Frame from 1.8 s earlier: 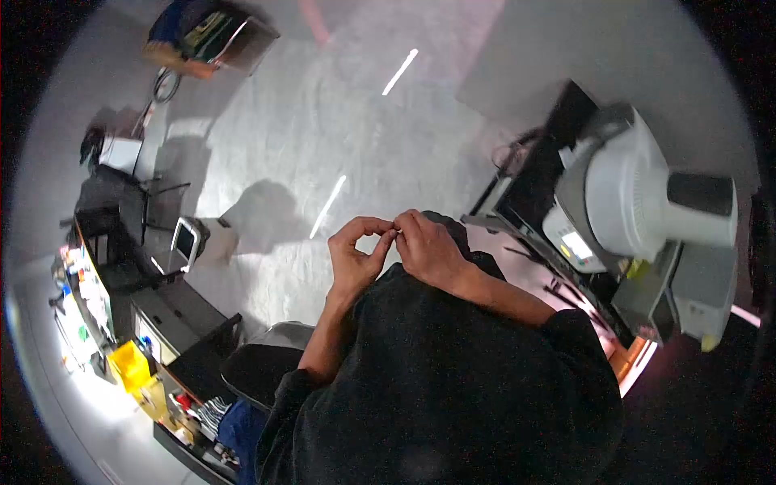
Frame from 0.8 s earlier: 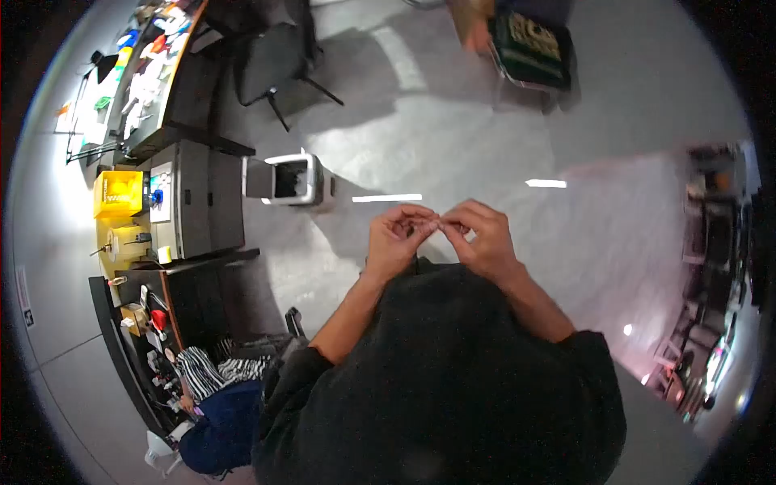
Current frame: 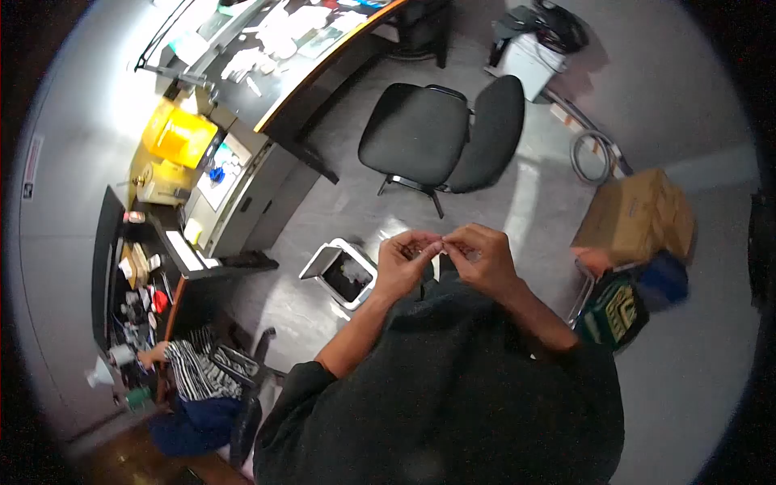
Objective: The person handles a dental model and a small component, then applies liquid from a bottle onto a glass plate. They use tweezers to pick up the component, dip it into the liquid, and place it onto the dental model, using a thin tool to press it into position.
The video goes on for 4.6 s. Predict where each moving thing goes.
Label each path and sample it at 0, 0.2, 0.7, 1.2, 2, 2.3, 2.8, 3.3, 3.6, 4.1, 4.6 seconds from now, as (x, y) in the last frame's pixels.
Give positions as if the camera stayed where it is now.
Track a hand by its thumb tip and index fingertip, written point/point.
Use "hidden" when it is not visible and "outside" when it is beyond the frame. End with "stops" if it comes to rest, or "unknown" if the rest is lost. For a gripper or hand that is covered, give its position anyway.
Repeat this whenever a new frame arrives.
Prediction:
small dental crown: (441, 242) (393, 175) (281, 81) (262, 68) hidden hidden hidden hidden hidden hidden hidden
left hand: (440, 247)/(439, 240) (392, 183)/(392, 179) (281, 87)/(284, 85) (261, 70)/(261, 70) (288, 76)/(286, 74) (288, 76)/(286, 75) (288, 77)/(286, 75) (287, 75)/(285, 73) (282, 77)/(280, 75) stops
right hand: (448, 246)/(448, 241) (397, 175)/(396, 172) (280, 77)/(282, 76) (272, 64)/(273, 64) (285, 65)/(285, 65) (287, 65)/(286, 64) (284, 68)/(283, 65) (284, 68)/(283, 66) (289, 63)/(286, 60) (295, 54)/(299, 48) (332, 37)/(323, 39)

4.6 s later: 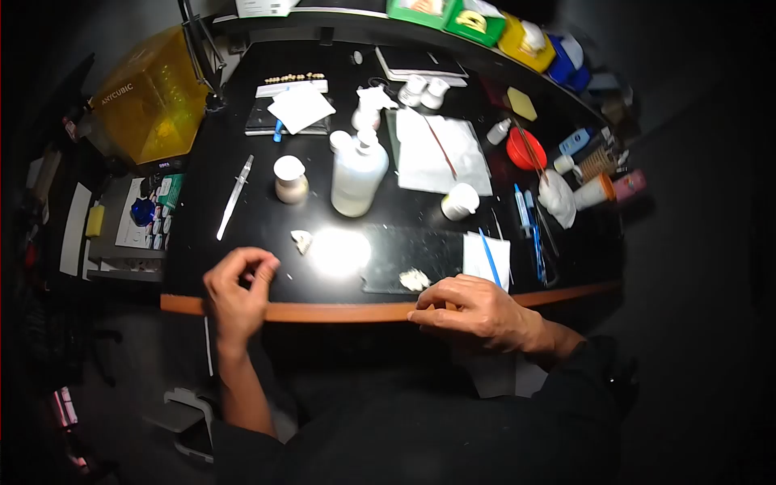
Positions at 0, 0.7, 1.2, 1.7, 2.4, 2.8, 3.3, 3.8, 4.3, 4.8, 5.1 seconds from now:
small dental crown: hidden hidden hidden hidden hidden (466, 185) (473, 195) (477, 203) hidden hidden hidden
pale yellow dental arch model: (473, 21) (473, 21) hidden hidden hidden (538, 44) (492, 186) (479, 206) (479, 219) (479, 228) (480, 231)
left hand: (274, 259)/(268, 259) (452, 244)/(461, 235) (457, 216)/(469, 207) (453, 209)/(462, 199) (444, 206)/(461, 192) (460, 192)/(461, 182) (466, 201)/(469, 190) (469, 207)/(476, 197) (467, 214)/(480, 205) (469, 226)/(487, 216) (465, 229)/(487, 218)
right hand: (435, 323)/(415, 315) (541, 239)/(538, 228) (504, 46)/(499, 41) (473, 6)/(470, 0) (491, 15)/(494, 6) (544, 37)/(545, 27) (509, 192)/(511, 172) (485, 216)/(489, 191) (480, 227)/(485, 200) (482, 235)/(487, 208) (481, 238)/(485, 211)

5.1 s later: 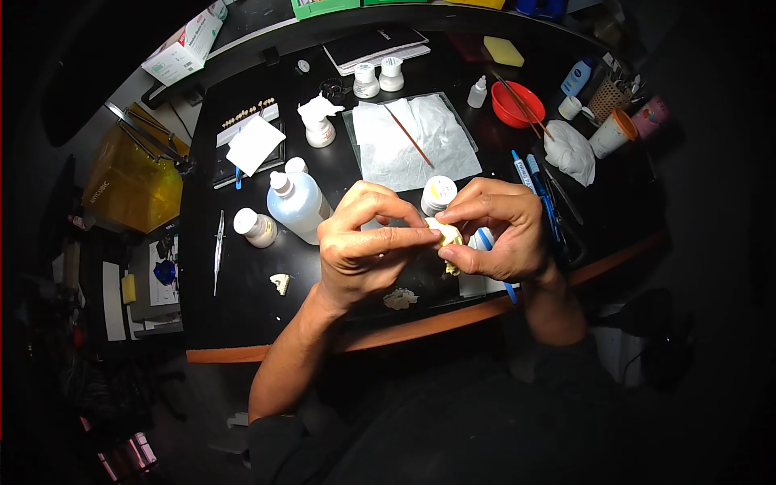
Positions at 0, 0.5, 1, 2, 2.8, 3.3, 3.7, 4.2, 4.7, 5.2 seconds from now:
small dental crown: hidden (428, 232) (434, 214) (422, 211) (422, 214) (423, 211) (420, 214) (417, 218) stops
pale yellow dental arch model: (447, 240) (439, 247) (442, 238) (427, 195) (430, 198) (430, 199) (427, 201) (425, 204) (420, 210) (420, 209)
left hand: (422, 246)/(438, 233) (419, 234)/(423, 223) (424, 238)/(421, 212) (416, 221)/(419, 210) (415, 221)/(418, 216) (413, 228)/(420, 214) (412, 223)/(418, 218) (407, 221)/(415, 221) (404, 226)/(408, 234) (404, 223)/(411, 227)
right hand: (443, 254)/(439, 221) (438, 242)/(432, 220) (449, 213)/(438, 219) (431, 224)/(448, 194) (427, 234)/(440, 214) (425, 232)/(445, 206) (424, 233)/(443, 208) (420, 240)/(437, 214) (415, 250)/(431, 216) (416, 246)/(434, 215)

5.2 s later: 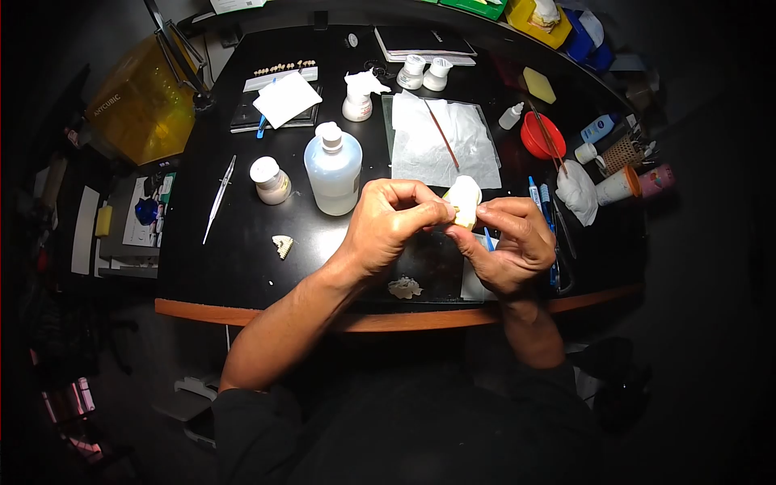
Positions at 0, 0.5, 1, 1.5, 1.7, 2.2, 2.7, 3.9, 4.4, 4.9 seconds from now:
small dental crown: (455, 210) (459, 211) (470, 203) (469, 206) (468, 206) (460, 209) (459, 212) (458, 205) stops
pale yellow dental arch model: (463, 202) (461, 202) (479, 208) (480, 209) (478, 209) (473, 210) (471, 208) (479, 206) (479, 205) (474, 203)
left hand: (446, 212)/(449, 217) (445, 214)/(450, 221) (472, 234)/(469, 211) (469, 227)/(466, 202) (470, 235)/(461, 205) (459, 218)/(458, 211) (446, 213)/(457, 213) (444, 199)/(457, 210) (450, 205)/(462, 209) (454, 210)/(461, 207)
right hand: (448, 237)/(477, 211) (452, 236)/(479, 205) (458, 234)/(491, 217) (463, 233)/(489, 220) (461, 234)/(486, 219) (451, 237)/(476, 222) (453, 233)/(471, 225) (457, 240)/(485, 228) (458, 233)/(481, 224) (450, 235)/(476, 223)

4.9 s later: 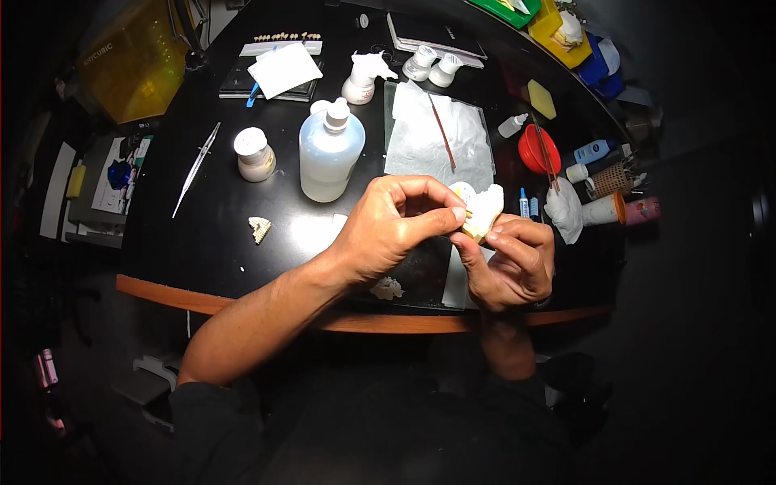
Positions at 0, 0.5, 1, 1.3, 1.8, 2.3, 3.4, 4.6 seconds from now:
small dental crown: (468, 213) (461, 215) (468, 215) (459, 203) (472, 229) (471, 221) stops
pale yellow dental arch model: (481, 211) (472, 212) (481, 214) (470, 205) (466, 235) (465, 232) (477, 229) (459, 227)
left hand: (460, 215)/(464, 213) (452, 209)/(455, 214) (465, 229)/(463, 215) (464, 222)/(459, 208) (453, 249)/(459, 224) (465, 256)/(461, 215) (460, 248)/(472, 210) (456, 242)/(473, 208)
right hand: (448, 240)/(482, 233) (439, 240)/(468, 236) (446, 241)/(482, 237) (441, 245)/(473, 229) (462, 251)/(482, 215) (461, 250)/(484, 215) (459, 250)/(493, 224) (471, 231)/(473, 221)

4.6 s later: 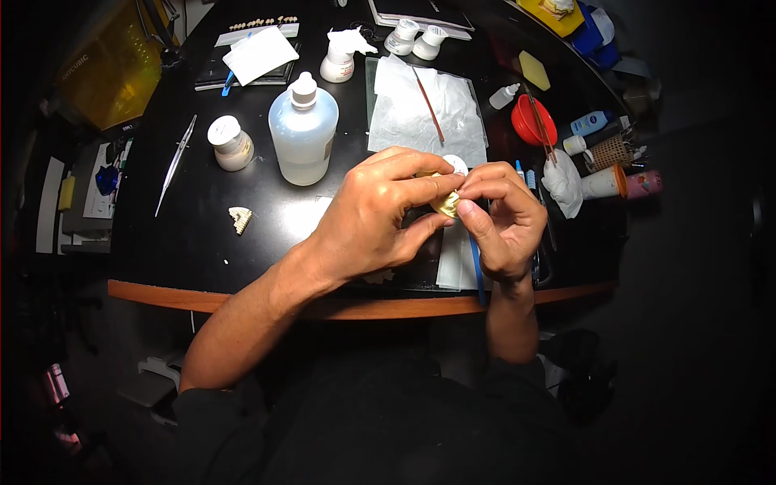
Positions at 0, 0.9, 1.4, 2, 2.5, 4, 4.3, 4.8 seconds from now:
small dental crown: (458, 192) (469, 187) (468, 182) (494, 172) (510, 160) (517, 164) (527, 164) (616, 392)
pale yellow dental arch model: (447, 202) (452, 203) (453, 209) (454, 208) (455, 211) (432, 447) (451, 441) (434, 275)
left hand: (445, 219)/(461, 181) (443, 224)/(457, 187) (446, 230)/(460, 190) (449, 230)/(462, 189) (450, 235)/(444, 206) outside/(460, 457) (500, 476)/(469, 453) (424, 315)/(445, 217)
right hand: (460, 207)/(462, 196) (475, 186)/(469, 183) (472, 187)/(473, 179) (503, 176)/(492, 173) (517, 162)/(508, 164) (528, 163)/(519, 171) (534, 167)/(526, 174) (631, 381)/(606, 381)

